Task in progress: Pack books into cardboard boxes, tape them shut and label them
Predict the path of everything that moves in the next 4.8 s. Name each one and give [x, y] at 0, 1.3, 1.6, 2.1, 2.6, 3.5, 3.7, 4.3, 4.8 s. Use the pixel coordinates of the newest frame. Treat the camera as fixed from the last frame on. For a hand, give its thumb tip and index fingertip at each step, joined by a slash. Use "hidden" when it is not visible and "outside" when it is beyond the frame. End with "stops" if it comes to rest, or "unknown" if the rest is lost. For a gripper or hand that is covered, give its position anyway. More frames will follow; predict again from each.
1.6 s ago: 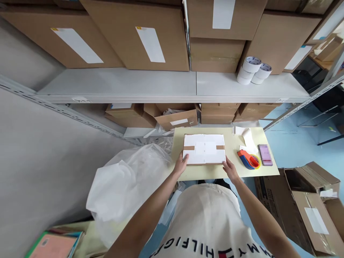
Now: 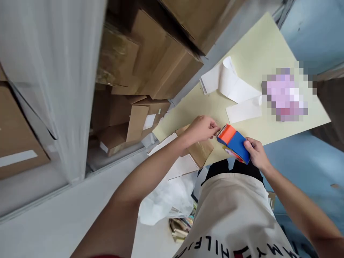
small taped cardboard box: [183, 156] [182, 145] [166, 145] [168, 149] [174, 147] [164, 142] [165, 140] [174, 145] [175, 143]
orange and blue tape dispenser: [234, 143] [214, 161] [201, 124] [204, 124] [218, 161] [222, 160] [213, 153] [195, 121] [218, 165]
left hand: [218, 130]/[215, 136] [186, 162]/[192, 144] [174, 129]/[170, 111] [176, 126]/[175, 111] [165, 122]/[163, 111] [185, 131]/[173, 109] [179, 127]/[165, 108] [172, 128]/[159, 108] [169, 126]/[155, 108]
right hand: [241, 143]/[238, 150] [216, 152]/[213, 164] [198, 113]/[196, 119] [204, 138]/[199, 116] [220, 171]/[217, 151] [222, 166]/[214, 146] [215, 163]/[211, 142] [197, 132]/[188, 117] [222, 174]/[216, 154]

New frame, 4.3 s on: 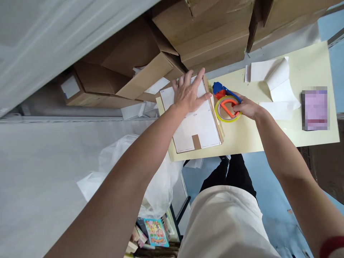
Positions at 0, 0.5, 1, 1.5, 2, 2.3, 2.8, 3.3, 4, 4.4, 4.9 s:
small taped cardboard box: [192, 118] [191, 118] [183, 111] [185, 109] [184, 113] [184, 113] [184, 113] [184, 113] [184, 113] [190, 126] [193, 140]
orange and blue tape dispenser: [227, 102] [229, 158] [227, 152] [225, 146] [233, 164] [204, 220] hidden hidden hidden hidden hidden
left hand: [212, 94]/[202, 70] [209, 91]/[198, 68] [221, 115]/[210, 87] [221, 115]/[214, 85] [195, 171]/[190, 142] [197, 241]/[202, 193] unknown
right hand: [230, 112]/[223, 95] [233, 167]/[231, 145] unknown

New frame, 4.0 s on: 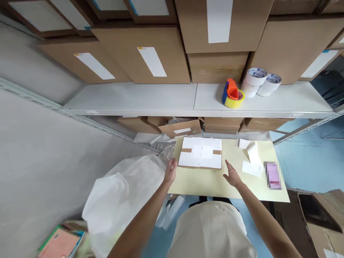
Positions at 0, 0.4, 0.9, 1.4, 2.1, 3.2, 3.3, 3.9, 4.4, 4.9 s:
small taped cardboard box: [200, 153] [203, 162] [201, 173] [200, 167] stops
white shipping label: [252, 168] [252, 168] [252, 168] [252, 168] [250, 168] [245, 165] [242, 163] [241, 163] [241, 151] [248, 164]
white shipping label: hidden hidden hidden hidden hidden hidden hidden [255, 164] [252, 162] [248, 169]
left hand: [178, 160]/[179, 158] [183, 172]/[183, 165] [181, 168]/[183, 167] [190, 167]/[183, 157] [247, 176]/[247, 166] [240, 160]/[239, 164] [237, 156]/[236, 160] [246, 158]/[245, 162] [242, 146]/[242, 149] [244, 165]/[238, 161]
right hand: [224, 174]/[223, 160] [219, 181]/[220, 172] [220, 169]/[219, 172] [218, 163]/[222, 163] [253, 174]/[257, 168] [250, 166]/[247, 160] [248, 164]/[245, 161] [248, 163]/[246, 162] [249, 165]/[249, 155] [254, 161]/[256, 154]

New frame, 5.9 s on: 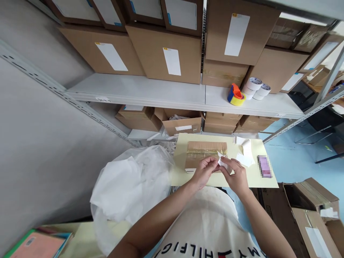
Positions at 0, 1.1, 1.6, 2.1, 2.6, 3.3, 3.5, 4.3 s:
white shipping label: [222, 162] [222, 158] [226, 142] [227, 148] [214, 143] [227, 146] [224, 149] [208, 154]
white label backing paper: hidden [215, 146] [189, 139] [170, 107] hidden hidden hidden hidden
left hand: [219, 161]/[218, 165] [209, 154]/[204, 158] [178, 140]/[175, 143] [178, 120]/[176, 120] unknown
right hand: [221, 166]/[219, 161] [233, 159]/[233, 164] [238, 147]/[239, 151] [231, 151]/[232, 156] [220, 146]/[221, 152] [234, 155]/[231, 147] [235, 149]/[232, 149] [217, 156]/[215, 155]

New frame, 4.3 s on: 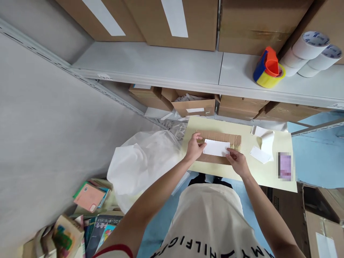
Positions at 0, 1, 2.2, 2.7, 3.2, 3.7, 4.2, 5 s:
small taped cardboard box: [218, 147] [218, 147] [218, 147] [215, 148] [234, 155] outside outside hidden
white shipping label: [216, 148] [217, 148] [215, 148] [215, 149] [233, 155] outside outside hidden
left hand: [205, 143]/[200, 134] [214, 156]/[217, 144] [207, 155]/[211, 147] [206, 147]/[193, 134] [215, 138]/[216, 137] outside/[326, 187] outside [283, 200]/[268, 184]
right hand: [226, 154]/[225, 149] [218, 155]/[219, 144] [220, 156]/[221, 146] [227, 150]/[244, 142] [261, 166]/[261, 156] outside outside [309, 204]/[301, 188]

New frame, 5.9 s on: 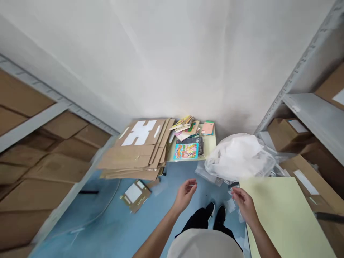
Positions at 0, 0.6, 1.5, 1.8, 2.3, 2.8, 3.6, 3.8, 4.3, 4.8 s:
dark-covered book: [192, 143] [192, 143] [193, 145] [193, 145] [204, 131] [178, 139] [240, 189] [270, 217] [296, 253] [296, 254]
left hand: [197, 185]/[196, 182] [170, 168]/[170, 168] unknown
right hand: [233, 194]/[231, 191] [198, 171]/[200, 168] [200, 155]/[201, 153] [200, 150]/[203, 150] [209, 138]/[216, 138] [178, 154]/[185, 150] [250, 207]/[251, 204] [284, 245]/[282, 240] outside outside

